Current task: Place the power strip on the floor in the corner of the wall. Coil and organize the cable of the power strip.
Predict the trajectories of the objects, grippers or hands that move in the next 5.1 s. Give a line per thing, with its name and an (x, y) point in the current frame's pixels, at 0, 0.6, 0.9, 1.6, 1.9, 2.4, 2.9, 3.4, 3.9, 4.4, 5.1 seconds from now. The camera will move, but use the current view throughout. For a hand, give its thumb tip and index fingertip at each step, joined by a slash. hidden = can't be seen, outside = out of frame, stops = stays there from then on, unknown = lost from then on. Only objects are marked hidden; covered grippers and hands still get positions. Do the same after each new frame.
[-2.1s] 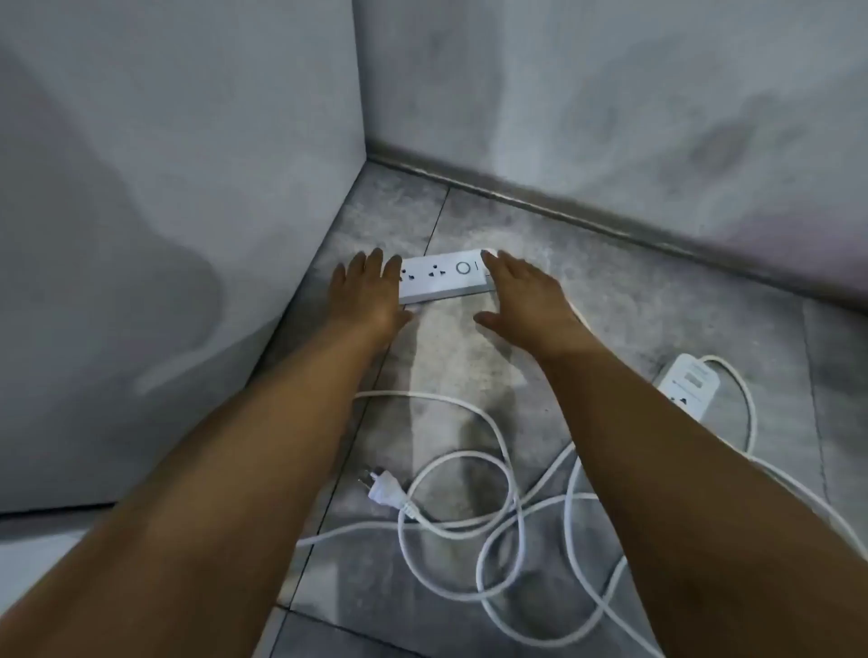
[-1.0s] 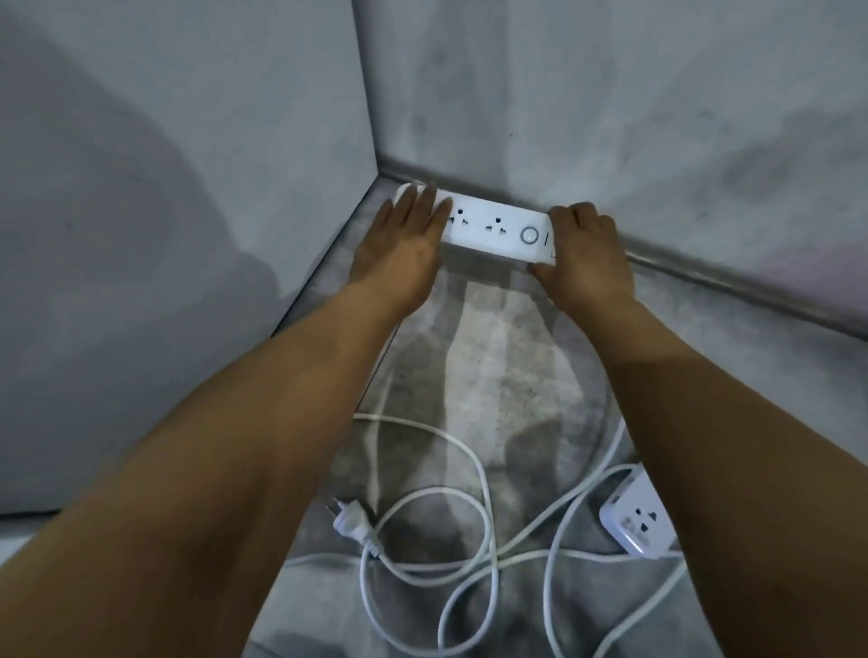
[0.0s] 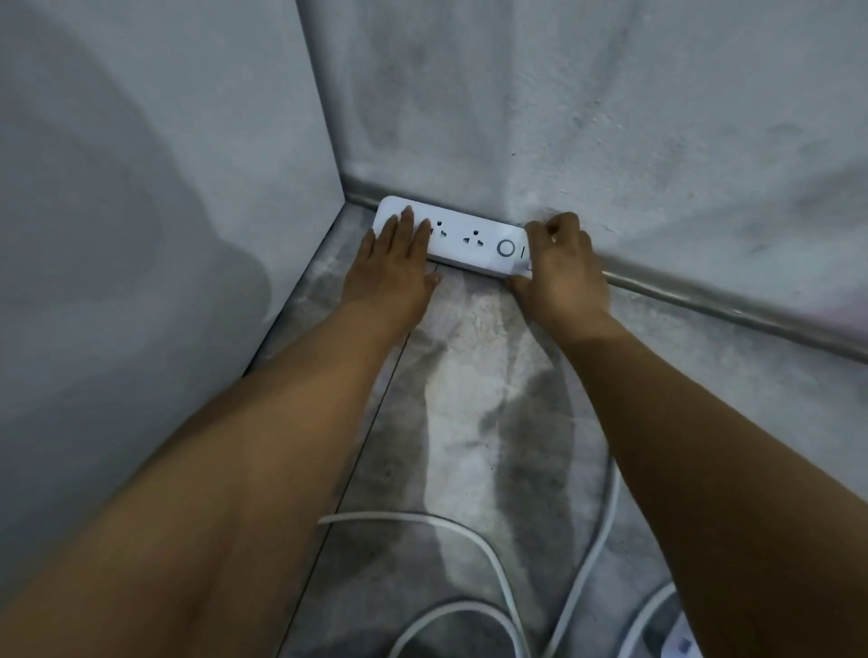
white cable of the four-socket power strip: (468, 597) (468, 597) (468, 597) (468, 597) (450, 603) (479, 528) (479, 517) (498, 469) (508, 449) (464, 470) (529, 407)
left hand: (436, 267)/(419, 214) (447, 263)/(427, 213) (460, 287)/(438, 231) (397, 539)/(376, 452) (407, 564)/(392, 492) (491, 527)/(467, 584) (447, 444)/(460, 427) (470, 453)/(483, 522) (459, 413)/(528, 442) (483, 424)/(486, 488) (498, 403)/(512, 471)
right hand: (516, 277)/(534, 238) (534, 280)/(536, 236) (538, 321)/(555, 267) outside outside (587, 510)/(607, 498) (570, 505)/(538, 542) (743, 399)/(734, 438) (577, 503)/(547, 503) (552, 530)/(599, 428) (599, 494)/(592, 539)

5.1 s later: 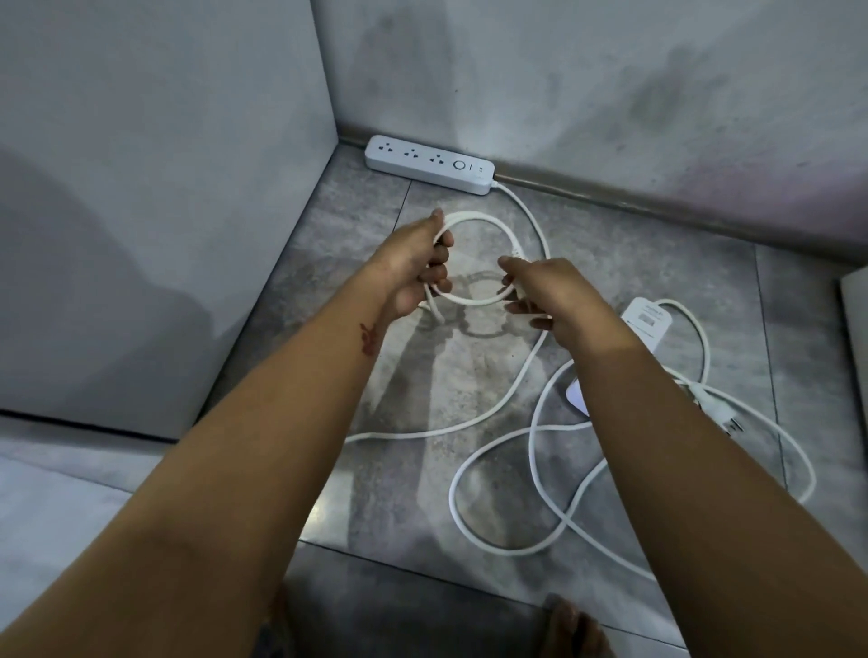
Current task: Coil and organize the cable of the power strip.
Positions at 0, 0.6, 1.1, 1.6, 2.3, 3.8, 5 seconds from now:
white cable of the four-socket power strip: (475, 265) (491, 263) (491, 268) (505, 245) (506, 232) (495, 279) (488, 281)
left hand: (443, 214)/(451, 244) (452, 213)/(466, 240) (466, 221)/(471, 262) (460, 223)/(469, 281) (449, 236)/(501, 268) (469, 236)/(475, 265) (412, 212)/(410, 228)
right hand: (501, 259)/(500, 285) (521, 262)/(513, 270) (523, 245)/(518, 250) (554, 184)/(539, 220) (559, 218)/(532, 231) (529, 261)/(532, 272) (511, 227)/(515, 257)

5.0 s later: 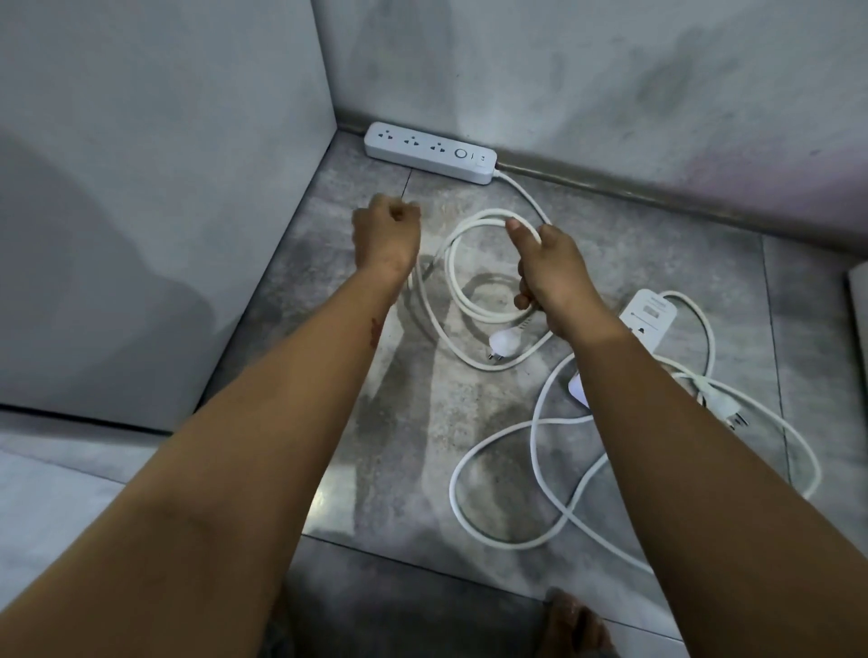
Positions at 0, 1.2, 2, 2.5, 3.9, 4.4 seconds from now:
white cable of the four-socket power strip: (488, 271) (481, 262) (501, 249) (506, 248) (542, 254) (535, 247)
left hand: (410, 201)/(409, 217) (465, 184)/(485, 233) (465, 208)/(472, 267) (447, 213)/(503, 283) (531, 206)/(526, 247) (533, 192)/(533, 214)
right hand: (512, 215)/(516, 247) (516, 222)/(512, 238) (529, 191)/(512, 210) (548, 218)/(527, 229) (558, 248)/(562, 268) (555, 216)/(551, 232)

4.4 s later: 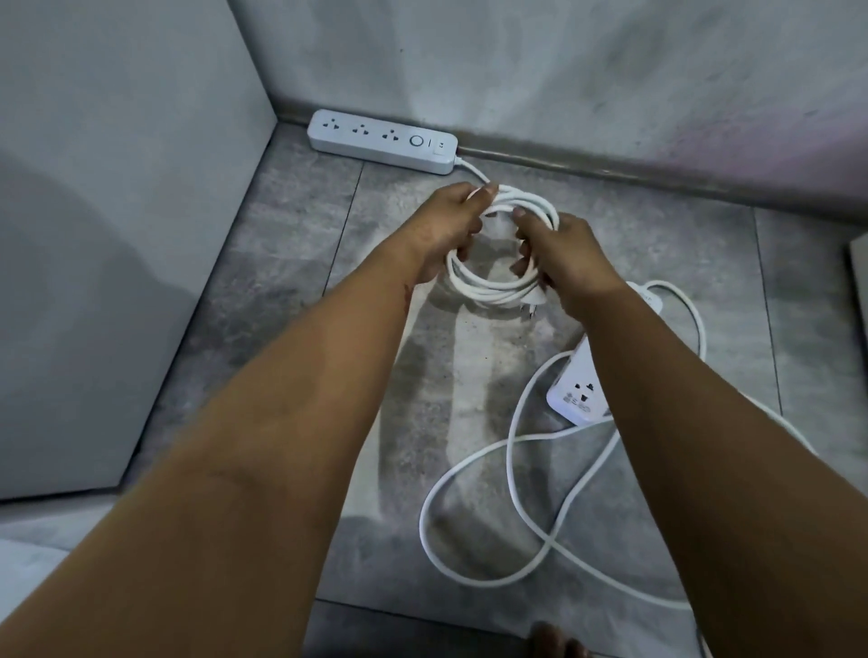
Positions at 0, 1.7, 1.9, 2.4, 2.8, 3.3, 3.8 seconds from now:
white cable of the four-socket power strip: (499, 248) (529, 197) (512, 205) (493, 206) stops
left hand: (492, 185)/(493, 210) (424, 193)/(500, 233) (483, 194)/(506, 216) (484, 184)/(485, 176) (503, 170)/(509, 175) (498, 181)/(505, 183) (483, 142)/(477, 155)
right hand: (518, 212)/(515, 231) (536, 222)/(519, 214) (516, 232)/(515, 241) (515, 211)/(547, 143) (521, 175)/(525, 169) (533, 174)/(538, 111) (523, 175)/(532, 148)

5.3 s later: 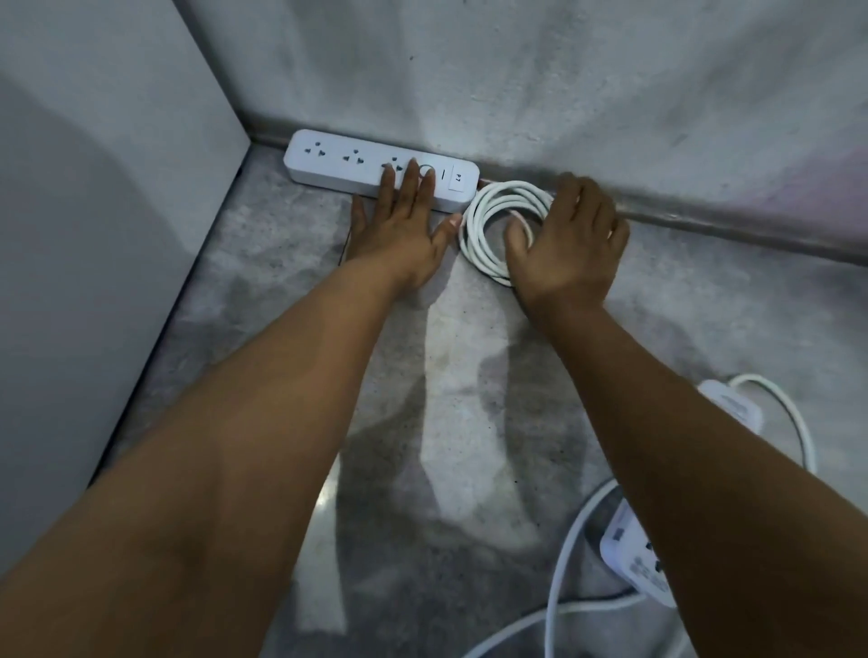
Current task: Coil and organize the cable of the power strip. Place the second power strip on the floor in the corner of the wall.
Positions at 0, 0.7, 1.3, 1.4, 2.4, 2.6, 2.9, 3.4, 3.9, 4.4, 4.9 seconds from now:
white three-socket power strip with rectangular switch: (658, 522) (658, 522) (658, 522) (658, 522) (715, 513) (706, 500) (734, 460) (747, 339) (732, 239) (688, 224) (680, 231)
left hand: (453, 216)/(426, 168) (452, 217)/(425, 167) (479, 257)/(450, 199) (491, 294)/(462, 230) (710, 591)/(666, 465) (720, 580)/(672, 472) (665, 503)/(701, 406) (613, 357)/(686, 297) (676, 284)/(697, 211) (666, 273)/(654, 207) (670, 271)/(655, 202)
right hand: (521, 221)/(570, 185) (486, 233)/(533, 179) (537, 298)/(586, 236) (558, 335)/(604, 272) (725, 481)/(691, 398) (698, 457)/(679, 396) (738, 456)/(758, 373) (779, 384)/(816, 307) (787, 281)/(802, 216) (728, 266)/(740, 213) (761, 296)/(786, 240)

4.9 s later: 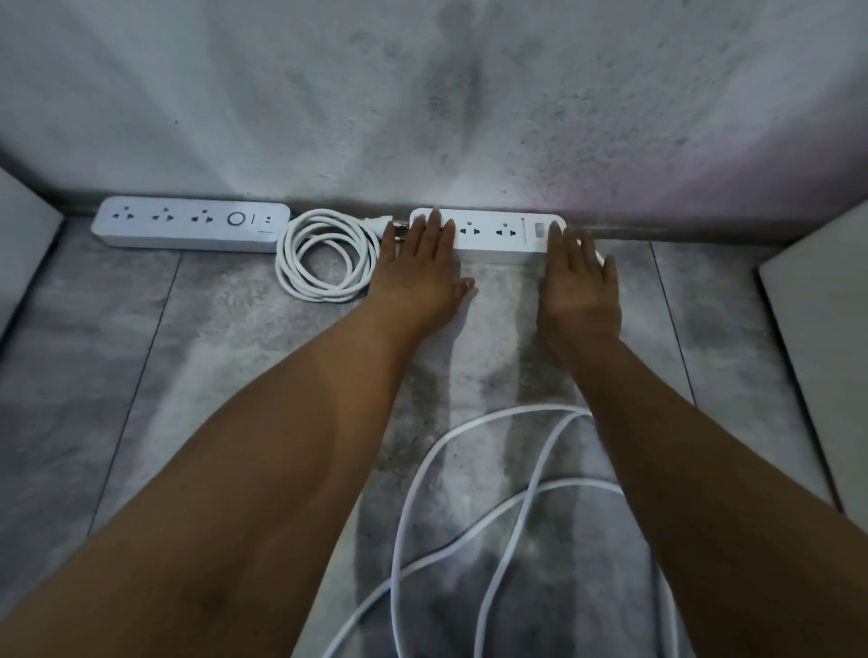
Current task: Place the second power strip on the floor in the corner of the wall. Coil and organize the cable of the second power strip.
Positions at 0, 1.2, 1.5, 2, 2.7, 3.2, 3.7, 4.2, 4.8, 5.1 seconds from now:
white cable of the three-socket power strip: (522, 516) (522, 516) (504, 516) (532, 506) (556, 516) (560, 510) (520, 536) (547, 504) (555, 502) (569, 483)
left hand: (468, 273)/(446, 216) (480, 483)/(466, 408) (479, 462)/(471, 389) (477, 351)/(470, 403) (520, 511)/(548, 508) (561, 413)/(592, 441) (586, 412)/(569, 505) (583, 438)/(574, 516) (622, 470)/(617, 527) (597, 442)/(579, 502)
right hand: (558, 281)/(564, 230) (605, 481)/(617, 430) (604, 450)/(616, 436) (715, 449)/(721, 475) (712, 487)/(713, 479) (600, 557)/(584, 619) (584, 537)/(617, 421) (672, 509)/(676, 484) (650, 523)/(656, 552) (702, 490)/(685, 521)

